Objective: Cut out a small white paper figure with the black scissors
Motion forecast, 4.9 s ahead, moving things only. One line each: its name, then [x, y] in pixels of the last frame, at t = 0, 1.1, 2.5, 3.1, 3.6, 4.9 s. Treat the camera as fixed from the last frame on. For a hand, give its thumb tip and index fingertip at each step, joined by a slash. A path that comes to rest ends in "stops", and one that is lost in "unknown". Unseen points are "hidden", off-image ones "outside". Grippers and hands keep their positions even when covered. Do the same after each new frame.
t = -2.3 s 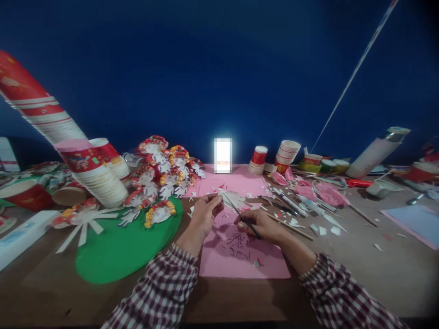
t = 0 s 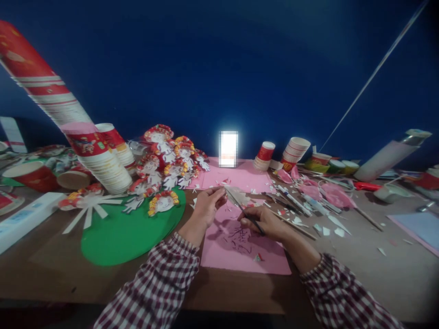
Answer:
left hand: [226, 189]/[224, 188] [226, 189]/[225, 188] [224, 190]/[222, 190] [225, 189]/[223, 191] [225, 190]/[223, 191] [235, 195]/[231, 197]

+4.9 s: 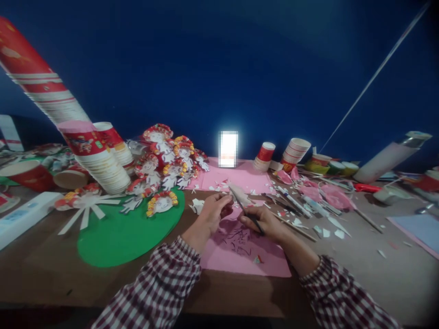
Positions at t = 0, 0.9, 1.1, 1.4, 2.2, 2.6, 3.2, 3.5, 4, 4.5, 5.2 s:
small white paper figure: [239, 195] [240, 197] [240, 197] [239, 197] [240, 198] [242, 199] [242, 198] [242, 199] [244, 201] [243, 201] [223, 182]
left hand: [234, 196]/[231, 198] [237, 198]/[232, 201] [237, 198]/[231, 200] [237, 198]/[231, 200] [237, 198]/[232, 201] [239, 200]/[234, 202] [239, 200]/[234, 202] [239, 200]/[234, 202] [240, 201]/[235, 205] [240, 202]/[234, 204] [219, 185]/[216, 187]
right hand: [239, 221]/[245, 226] [240, 220]/[245, 227] [240, 220]/[246, 227] [240, 220]/[246, 228] [240, 221]/[243, 229] [240, 221]/[251, 231] [241, 221]/[249, 229] [240, 220]/[247, 229] [241, 222]/[249, 230] [242, 221]/[253, 228] [242, 222]/[238, 215]

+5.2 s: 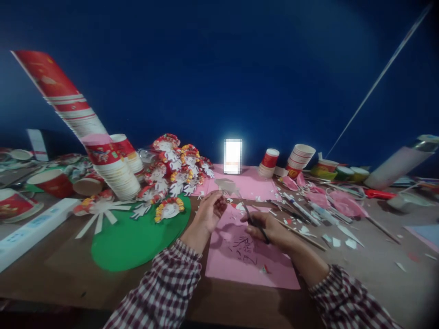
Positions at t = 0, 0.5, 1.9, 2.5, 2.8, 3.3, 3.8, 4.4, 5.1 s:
black-handled scissors: [250, 218] [264, 203] [267, 203] [265, 204] [266, 203] [266, 204] [267, 203] [264, 203] [274, 200]
small white paper figure: [227, 188] [252, 203] [250, 201] [253, 204] [252, 204] [252, 204] [253, 204] [252, 207] [246, 202]
left hand: [223, 192]/[221, 194] [246, 207]/[242, 207] [243, 204]/[239, 207] [249, 205]/[243, 208] [249, 205]/[243, 207] [248, 206]/[243, 209] [251, 209]/[249, 210] [253, 210]/[249, 211] [244, 205]/[242, 207]
right hand: [246, 228]/[242, 221] [253, 213]/[252, 205] [256, 211]/[259, 199] [253, 214]/[255, 205] [253, 214]/[255, 205] [254, 214]/[256, 205] [255, 215]/[256, 204] [253, 216]/[253, 203] [263, 201]/[264, 196]

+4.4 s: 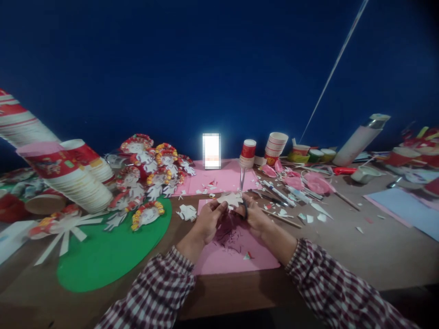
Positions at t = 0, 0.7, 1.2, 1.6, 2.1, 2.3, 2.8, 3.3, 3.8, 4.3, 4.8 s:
black-handled scissors: [241, 194] [251, 190] [246, 193] [246, 194] [248, 194] [248, 194] [246, 195] [246, 196] [244, 199] [237, 203] [236, 209]
small white paper figure: [230, 199] [225, 196] [233, 211] [230, 207] [232, 203] [230, 201] [230, 203] [229, 205] [225, 206] [220, 207] [218, 207]
left hand: [230, 203]/[229, 204] [223, 199]/[222, 201] [231, 208]/[228, 211] [228, 199]/[228, 198] [233, 207]/[230, 205] [229, 205]/[227, 202] [226, 207]/[225, 201] [232, 210]/[227, 208] [230, 210]/[226, 207] [223, 210]/[220, 207] [220, 210]/[218, 207]
right hand: [231, 208]/[232, 195] [240, 192]/[243, 187] [238, 202]/[235, 192] [235, 204]/[236, 193] [238, 200]/[240, 188] [238, 201]/[239, 189] [236, 203]/[238, 192] [235, 205]/[237, 193] [232, 208]/[233, 196] [232, 214]/[229, 205] [231, 220]/[226, 212]

